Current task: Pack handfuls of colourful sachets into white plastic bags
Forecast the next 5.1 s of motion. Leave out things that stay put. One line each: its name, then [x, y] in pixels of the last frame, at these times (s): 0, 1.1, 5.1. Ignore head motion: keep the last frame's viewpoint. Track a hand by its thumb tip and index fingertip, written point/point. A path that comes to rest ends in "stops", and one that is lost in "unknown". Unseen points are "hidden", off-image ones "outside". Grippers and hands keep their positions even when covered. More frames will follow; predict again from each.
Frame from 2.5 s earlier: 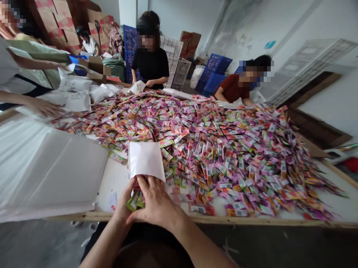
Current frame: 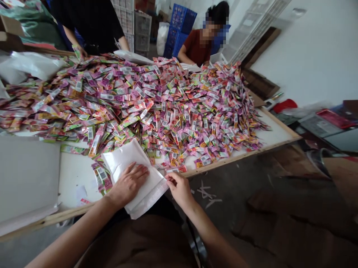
left hand: [142, 179]/[150, 174] [130, 209]/[143, 198] unknown
right hand: [170, 182]/[165, 180] [213, 192]/[214, 194] [122, 161]/[115, 163]

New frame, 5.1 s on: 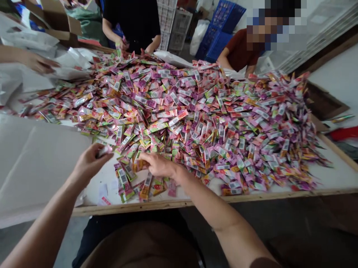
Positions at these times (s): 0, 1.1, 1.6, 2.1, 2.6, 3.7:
handful of colourful sachets: hidden [148, 178] [145, 189] [83, 189] [73, 195] [81, 187]
right hand: [145, 170]/[139, 170] [155, 177]/[156, 173] [151, 188]/[142, 172] [158, 171]/[154, 175] [148, 175]/[145, 177] [125, 172]/[129, 169]

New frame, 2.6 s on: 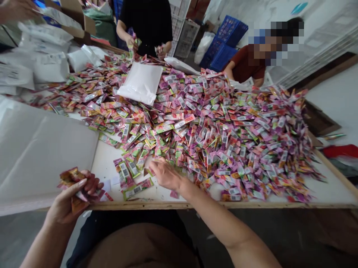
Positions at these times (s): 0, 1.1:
handful of colourful sachets: [80, 187] [86, 180]
left hand: [90, 181]/[89, 175] [97, 172]/[97, 169]
right hand: [152, 173]/[148, 175] [128, 170]/[133, 167]

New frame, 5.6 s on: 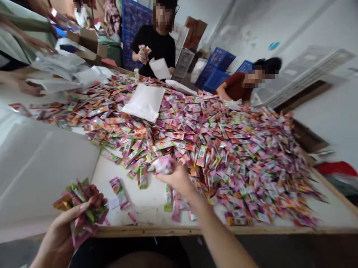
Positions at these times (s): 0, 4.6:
handful of colourful sachets: [82, 208] [101, 195]
left hand: [91, 201]/[91, 188] [116, 193]/[113, 180]
right hand: [160, 171]/[161, 164] [166, 203]/[164, 191]

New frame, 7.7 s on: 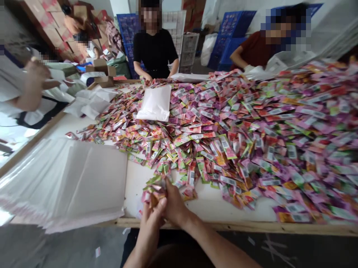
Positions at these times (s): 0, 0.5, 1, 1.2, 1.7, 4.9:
white plastic bag: [91, 182] [92, 173] [146, 190] [138, 191] [145, 186] [173, 216]
handful of colourful sachets: [155, 194] [187, 198] [172, 187] [168, 194] [168, 193] hidden
left hand: [163, 197]/[159, 186] [94, 193]/[107, 188] [169, 186]/[167, 180] [162, 179]/[161, 176] [164, 189]/[166, 189] [179, 242]/[175, 226]
right hand: [152, 199]/[154, 183] [188, 194]/[184, 186] [176, 197]/[174, 174] [177, 197]/[171, 185] [169, 194]/[169, 184] [179, 238]/[172, 233]

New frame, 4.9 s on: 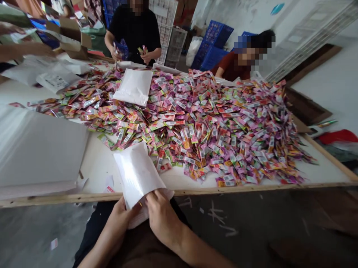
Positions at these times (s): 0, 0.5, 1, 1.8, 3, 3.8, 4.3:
white plastic bag: [139, 176] [136, 177] [140, 179] [146, 183] [143, 182] [142, 182] [142, 191]
left hand: [143, 202]/[142, 194] [141, 205]/[138, 194] [136, 200]/[133, 205] [137, 206]/[145, 205] [131, 211]/[137, 209] [135, 215]/[137, 213] [125, 218]/[139, 213]
right hand: [144, 201]/[139, 198] [136, 196]/[133, 190] unknown

